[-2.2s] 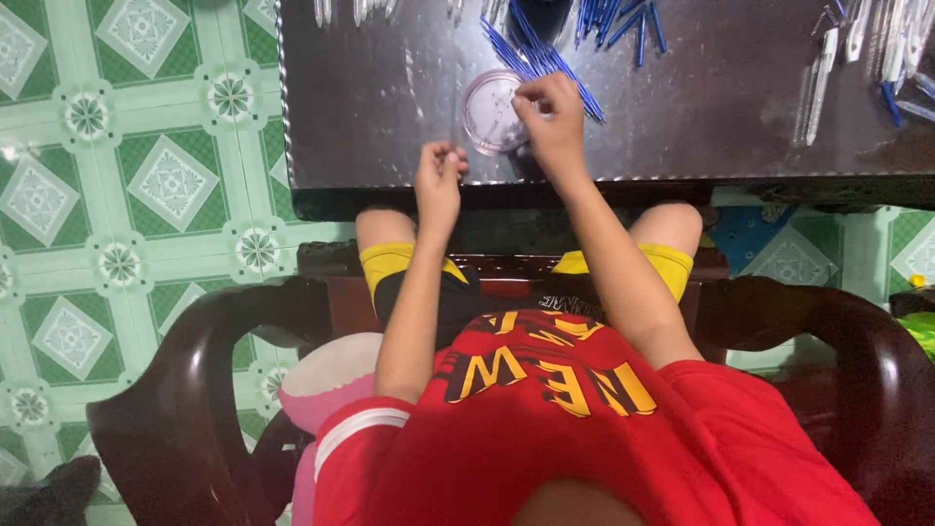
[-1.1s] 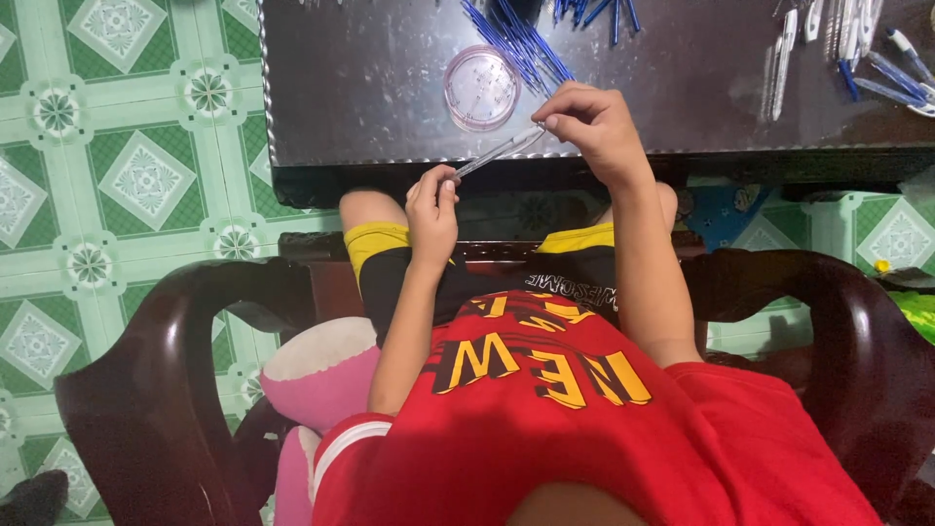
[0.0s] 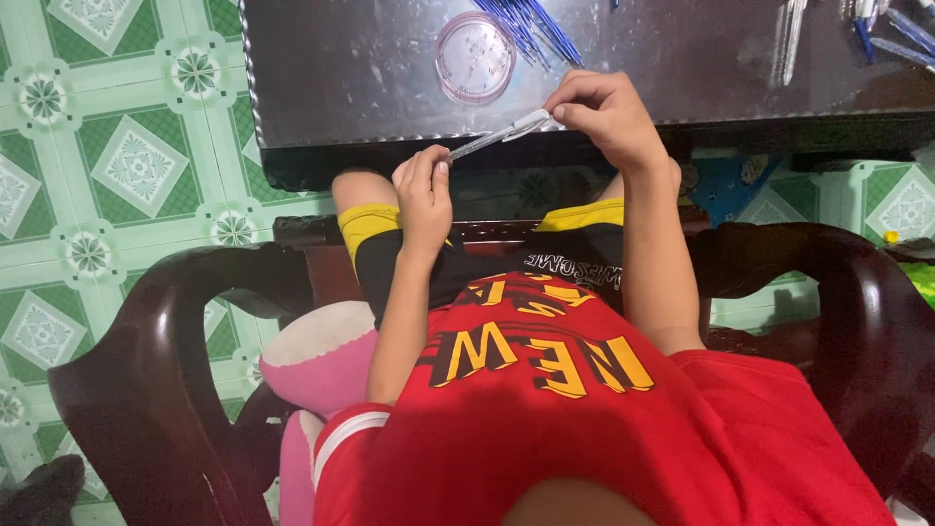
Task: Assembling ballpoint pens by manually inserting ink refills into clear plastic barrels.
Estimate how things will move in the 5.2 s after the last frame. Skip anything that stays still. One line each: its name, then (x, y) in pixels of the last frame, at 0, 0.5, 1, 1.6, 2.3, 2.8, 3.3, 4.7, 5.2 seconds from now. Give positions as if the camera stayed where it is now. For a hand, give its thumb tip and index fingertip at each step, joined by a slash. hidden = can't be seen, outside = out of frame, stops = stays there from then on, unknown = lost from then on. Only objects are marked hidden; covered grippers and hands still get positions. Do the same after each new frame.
clear pen barrel with white clip: (498, 136) (500, 144) (497, 147) (493, 150) (488, 152) (489, 156) (501, 164) (485, 202) (477, 201)
left hand: (440, 164)/(449, 156) (439, 166)/(449, 156) (435, 167)/(447, 158) (435, 168)/(444, 158) (430, 169)/(440, 157) (431, 170)/(442, 160) (470, 184)/(480, 157) (485, 195)/(494, 162) (478, 191)/(485, 157)
right hand: (552, 110)/(545, 115) (558, 112)/(548, 117) (556, 121)/(545, 128) (549, 133)/(543, 131) (544, 141)/(538, 138) (540, 141)/(533, 139) (531, 145)/(538, 131) (536, 48)/(548, 47) (553, 44)/(551, 50)

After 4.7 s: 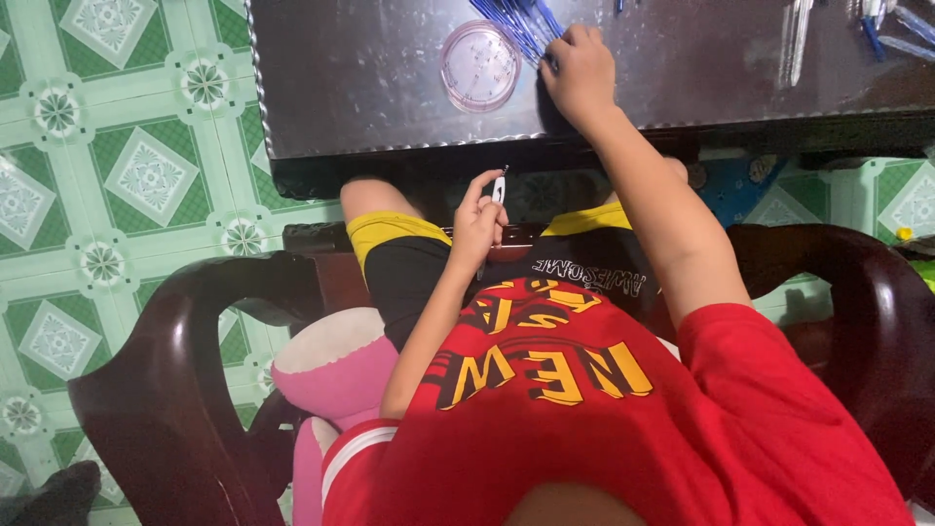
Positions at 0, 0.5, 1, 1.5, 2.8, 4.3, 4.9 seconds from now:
clear pen barrel with white clip: (494, 212) (486, 210) (504, 210) (506, 206) (515, 217) (502, 220) (516, 183)
blue ink refill: hidden (559, 40) (542, 115) (542, 116) (553, 165) (518, 194) (535, 153)
blue pen plunger tube: hidden hidden hidden hidden hidden (621, 8) (601, 99)
left hand: (494, 204)/(503, 172) (487, 201)/(494, 167) (506, 201)/(509, 166) (508, 204)/(511, 169) (524, 207)/(530, 184) (512, 210)/(518, 205) (525, 176)/(532, 167)
right hand: (543, 57)/(554, 56) (559, 53)/(557, 59) (527, 136)/(527, 137) (526, 143)/(526, 144) (521, 187)/(542, 203) (618, 4)/outside (577, 114)/(582, 107)

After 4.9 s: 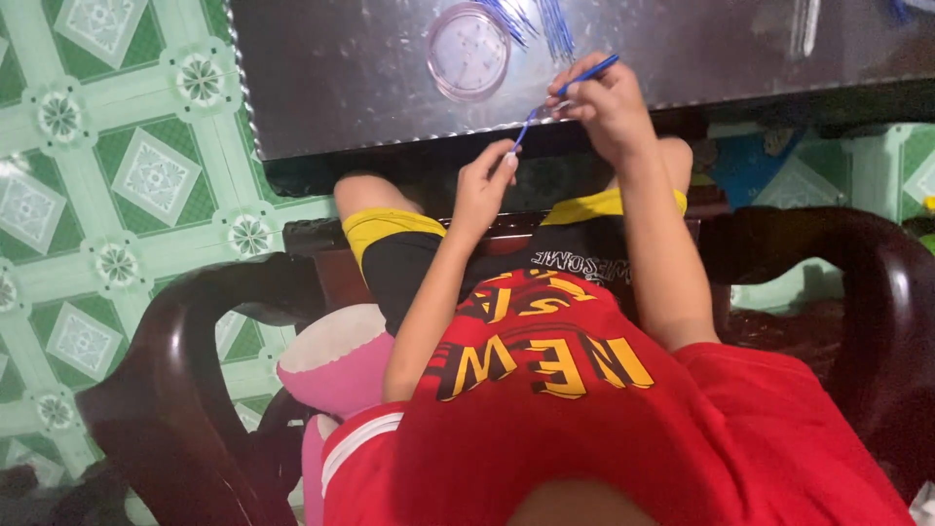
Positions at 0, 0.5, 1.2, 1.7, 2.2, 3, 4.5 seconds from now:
clear pen barrel with white clip: (504, 165) (506, 167) (494, 190) (486, 201) (556, 100) hidden hidden
blue pen plunger tube: (589, 73) (576, 89) (535, 94) (506, 140) hidden hidden hidden
left hand: (513, 158)/(521, 149) (515, 160)/(528, 147) (505, 155)/(522, 141) (497, 162)/(512, 144) (490, 150)/(495, 151) (480, 189)/(479, 191) outside
right hand: (565, 90)/(569, 82) (551, 109)/(553, 100) (525, 123)/(532, 75) (502, 150)/(498, 122) (606, 32)/(613, 41) outside (487, 29)/(485, 15)

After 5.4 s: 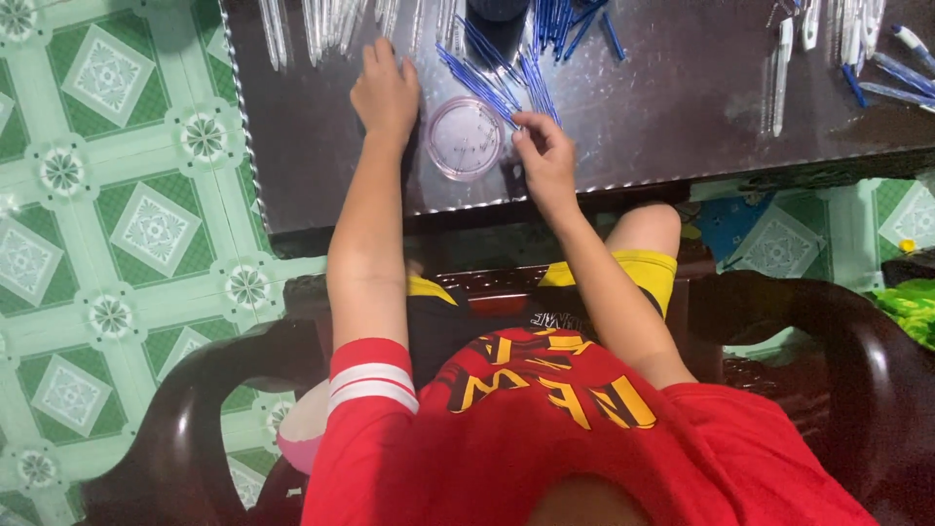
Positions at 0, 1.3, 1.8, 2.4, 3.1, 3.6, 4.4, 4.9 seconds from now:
clear pen barrel with white clip: hidden (409, 136) (468, 209) (518, 253) (508, 253) (513, 246) (478, 250) (490, 245)
left hand: (405, 57)/(391, 52) (397, 160)/(398, 148) (451, 220)/(456, 208) (513, 251)/(520, 220) (504, 253)/(510, 225) (513, 248)/(517, 217) (481, 251)/(482, 225) (509, 235)/(510, 236)
right hand: (518, 130)/(512, 118) (513, 133)/(505, 126) (490, 181)/(480, 172) (515, 225)/(508, 205) (511, 227)/(505, 214) (515, 218)/(519, 205) (559, 97)/(571, 103) (534, 108)/(559, 100)

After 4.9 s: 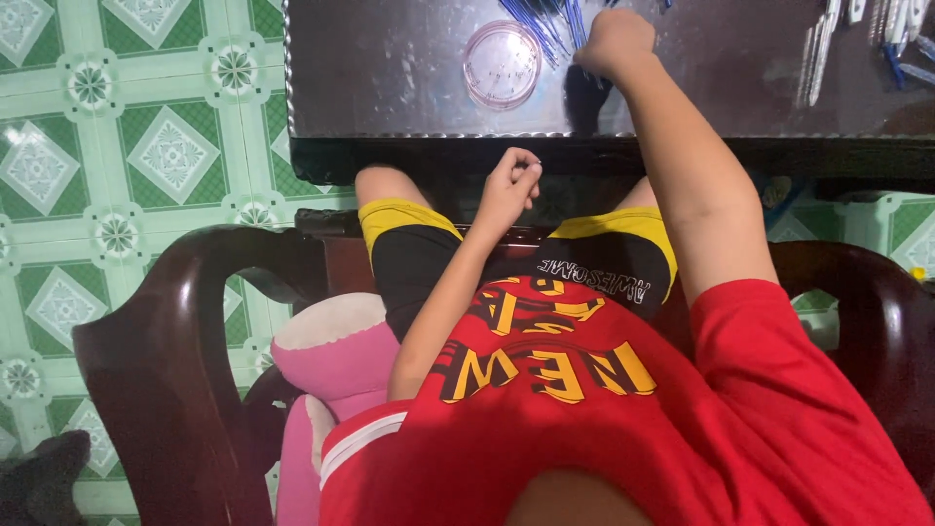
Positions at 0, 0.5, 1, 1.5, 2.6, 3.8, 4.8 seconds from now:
clear pen barrel with white clip: (517, 175) (522, 195) (512, 200) (516, 198) (514, 209) (494, 192) (513, 197)
blue ink refill: (579, 32) (586, 165) (573, 162) (560, 170) (549, 190) (529, 159) hidden
blue pen plunger tube: hidden outside outside outside outside (648, 32) (572, 174)
left hand: (537, 166)/(538, 169) (537, 179)/(541, 182) (528, 190)/(534, 185) (536, 190)/(541, 185) (531, 199)/(532, 196) (525, 163)/(532, 158) (551, 176)/(564, 166)
right hand: (576, 54)/(601, 49) (564, 173)/(569, 167) (555, 168)/(559, 164) (537, 187)/(537, 183) (572, 163)/(580, 164) (643, 50)/(644, 38) (576, 182)/(552, 166)

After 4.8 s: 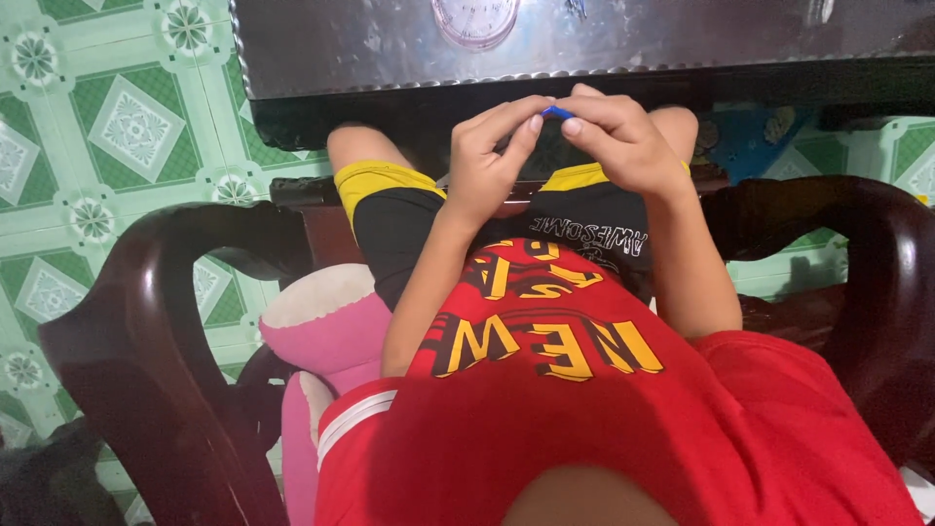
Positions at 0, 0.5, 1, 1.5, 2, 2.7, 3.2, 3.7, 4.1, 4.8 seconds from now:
clear pen barrel with white clip: (497, 146) (443, 157) (517, 157) (501, 189) (493, 199) (525, 98) hidden hidden hidden hidden
blue pen plunger tube: (561, 114) (554, 134) (559, 138) hidden hidden (568, 24) hidden hidden hidden hidden
left hand: (538, 119)/(552, 106) (522, 140)/(539, 125) (542, 134)/(538, 135) (517, 147)/(538, 128) (516, 135)/(521, 110) (520, 105)/(516, 85) (455, 70)/(451, 64) outside (493, 35)/(483, 24) (490, 14)/(487, 13)
right hand: (566, 124)/(539, 108) (560, 139)/(546, 133) (571, 75)/(539, 76) (540, 112)/(458, 100) (521, 111)/(453, 100) outside unknown

